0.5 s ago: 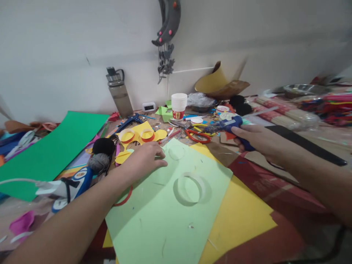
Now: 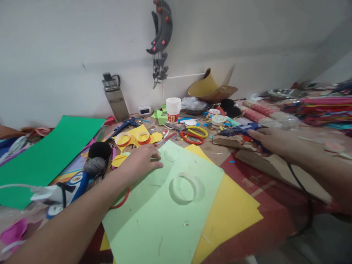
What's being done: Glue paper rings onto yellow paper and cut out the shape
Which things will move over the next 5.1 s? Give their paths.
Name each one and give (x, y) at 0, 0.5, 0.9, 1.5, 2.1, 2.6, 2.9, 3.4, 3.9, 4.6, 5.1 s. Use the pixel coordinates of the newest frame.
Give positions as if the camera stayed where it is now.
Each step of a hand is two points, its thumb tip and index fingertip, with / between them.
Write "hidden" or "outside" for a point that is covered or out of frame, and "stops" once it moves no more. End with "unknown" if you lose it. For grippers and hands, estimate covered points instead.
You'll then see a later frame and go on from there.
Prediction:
blue hot glue gun: (249, 131) (250, 143) (254, 145) stops
pale green paper ring: (186, 188) (186, 188) (186, 189) (173, 152) (174, 152) (173, 153) (173, 154) (173, 153) (172, 153) (172, 150) (170, 152)
left hand: (163, 163)/(159, 161) (177, 167)/(177, 160) (167, 153)/(166, 152) (162, 149)/(163, 148) (165, 153)/(167, 148) (166, 155)/(168, 150) (165, 154)/(167, 149) (166, 155)/(167, 149) (169, 158)/(170, 147) (170, 163)/(166, 144) (171, 167)/(165, 144)
right hand: (246, 130)/(251, 140) (243, 146)/(245, 145) (183, 206)/(173, 170) (170, 158)/(164, 142) (171, 161)/(166, 146) (179, 146)/(174, 141) (180, 151)/(175, 146) (180, 148)/(175, 147) (179, 154)/(174, 149) stops

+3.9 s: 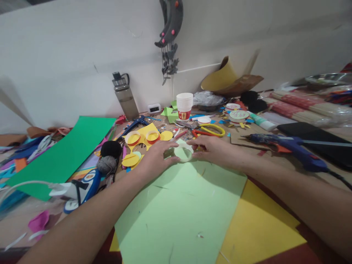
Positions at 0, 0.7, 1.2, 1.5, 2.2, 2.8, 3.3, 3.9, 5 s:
pale green paper ring: (183, 153) (183, 150) (181, 153) (181, 152) (178, 157) (178, 157) (177, 156) (182, 138) (187, 137)
light green paper offcut: (181, 171) (181, 171) (181, 171) (181, 171) (181, 171) (181, 171) (175, 174) (182, 160) (190, 161)
left hand: (179, 158)/(180, 146) (181, 163)/(176, 143) (182, 168)/(176, 143) (182, 165)/(177, 142) (167, 161)/(166, 153) (169, 169)/(168, 156) (165, 163)/(171, 157) (171, 151)/(169, 152) (187, 149)/(182, 140)
right hand: (191, 154)/(186, 148) (193, 151)/(186, 145) (192, 152)/(187, 147) (190, 155)/(185, 145) (195, 148)/(190, 151) (192, 153)/(189, 152) (189, 149)/(192, 150) (197, 126)/(185, 130) (196, 128)/(185, 126)

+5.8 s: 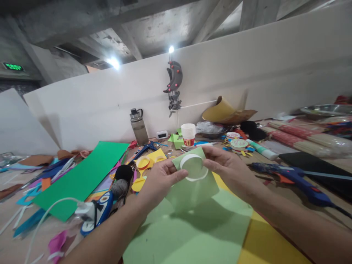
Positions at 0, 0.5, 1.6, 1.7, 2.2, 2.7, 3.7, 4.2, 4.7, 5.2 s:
blue hot glue gun: (289, 174) (289, 174) (289, 174) (289, 174) (289, 174) (289, 174) (289, 174) (256, 166) (228, 160) (204, 154)
pale green paper ring: (194, 167) (192, 162) (188, 169) (188, 170) (180, 161) (181, 162) (179, 159) (175, 158) (172, 158) (169, 158)
light green paper offcut: (193, 183) (197, 180) (198, 191) (199, 191) (194, 174) (195, 174) (194, 170) (190, 168) (187, 168) (183, 168)
left hand: (190, 170)/(187, 169) (186, 157)/(188, 152) (185, 160)/(187, 155) (186, 161)/(188, 158) (174, 154)/(173, 154) (179, 156)/(180, 155) (174, 156)/(175, 153) (172, 154)/(174, 153) (169, 155)/(171, 153) (166, 155)/(169, 154)
right hand: (200, 159)/(191, 154) (198, 157)/(196, 161) (195, 164)/(195, 171) (194, 166)/(197, 173) (199, 162)/(199, 160) (198, 165)/(193, 160) (212, 155)/(207, 148) unknown

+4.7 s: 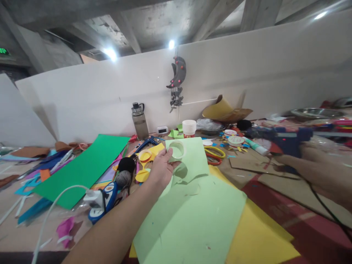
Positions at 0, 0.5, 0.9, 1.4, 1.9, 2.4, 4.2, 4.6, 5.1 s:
blue hot glue gun: (228, 153) (205, 147) (202, 151) (202, 152) (201, 153) (204, 151) hidden (273, 169) (273, 169)
pale green paper ring: (177, 150) (173, 151) (177, 153) (178, 153) (179, 153) (179, 153) (180, 154) (185, 153) (187, 153)
light green paper offcut: (190, 159) (187, 160) (190, 164) (190, 164) (191, 165) (191, 164) (194, 162) (195, 164) (197, 165)
left hand: (173, 148)/(174, 146) (169, 148)/(172, 147) (174, 149)/(175, 149) (176, 148)/(176, 150) (178, 150)/(178, 151) (176, 149)/(176, 150) (176, 151)/(176, 148) (181, 151)/(180, 146) (183, 151)/(183, 146)

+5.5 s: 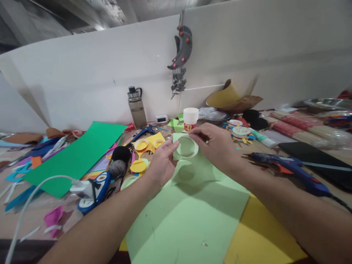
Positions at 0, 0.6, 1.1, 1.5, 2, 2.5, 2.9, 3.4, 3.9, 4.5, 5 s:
pale green paper ring: (187, 147) (186, 147) (186, 147) (186, 147) (188, 149) (182, 144) (181, 140) (181, 137) (178, 131) (184, 137) (186, 139)
light green paper offcut: (197, 160) (197, 161) (196, 161) (196, 161) (197, 163) (194, 162) (191, 156) (189, 154) (185, 143) (188, 150) (190, 152)
left hand: (181, 141)/(182, 138) (181, 140)/(183, 140) (182, 141)/(183, 141) (184, 140)/(183, 138) (184, 139)/(186, 141) (174, 134)/(179, 138) (171, 131)/(176, 137) (171, 132)/(174, 136) (177, 136)/(174, 134) (186, 145)/(183, 135) (184, 140)/(185, 136)
right hand: (192, 134)/(189, 137) (193, 138)/(191, 139) (192, 139)/(191, 141) (192, 139)/(192, 141) (193, 138)/(191, 139) (196, 140)/(196, 148) (195, 137)/(195, 145) (196, 136)/(194, 143) (198, 135)/(197, 129) (196, 137)/(198, 142) (196, 137)/(199, 143)

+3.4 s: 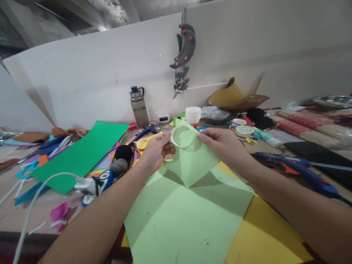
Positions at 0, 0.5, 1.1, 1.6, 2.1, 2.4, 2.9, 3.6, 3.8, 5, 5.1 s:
pale green paper ring: (183, 136) (180, 130) (186, 136) (187, 137) (187, 138) (190, 140) (188, 143) (185, 144) (182, 141) (177, 142) (178, 142)
light green paper offcut: (190, 153) (187, 142) (190, 148) (192, 151) (193, 151) (195, 152) (196, 153) (198, 152) (197, 148) (195, 144) (195, 144)
left hand: (173, 131)/(176, 135) (178, 134)/(175, 133) (188, 144)/(185, 133) (185, 139)/(186, 134) (183, 137)/(185, 131) (184, 138)/(188, 133) (185, 139)/(188, 135) (182, 139)/(182, 139) (180, 138)/(178, 138) (169, 132)/(175, 134) (170, 133)/(174, 134)
right hand: (197, 135)/(196, 142) (199, 134)/(199, 128) (198, 136)/(199, 141) (198, 136)/(201, 142) (197, 136)/(194, 134) (199, 134)/(197, 136) (196, 137)/(196, 138) (201, 131)/(199, 125) (204, 128)/(205, 119) (201, 136)/(201, 129) (202, 135)/(201, 129)

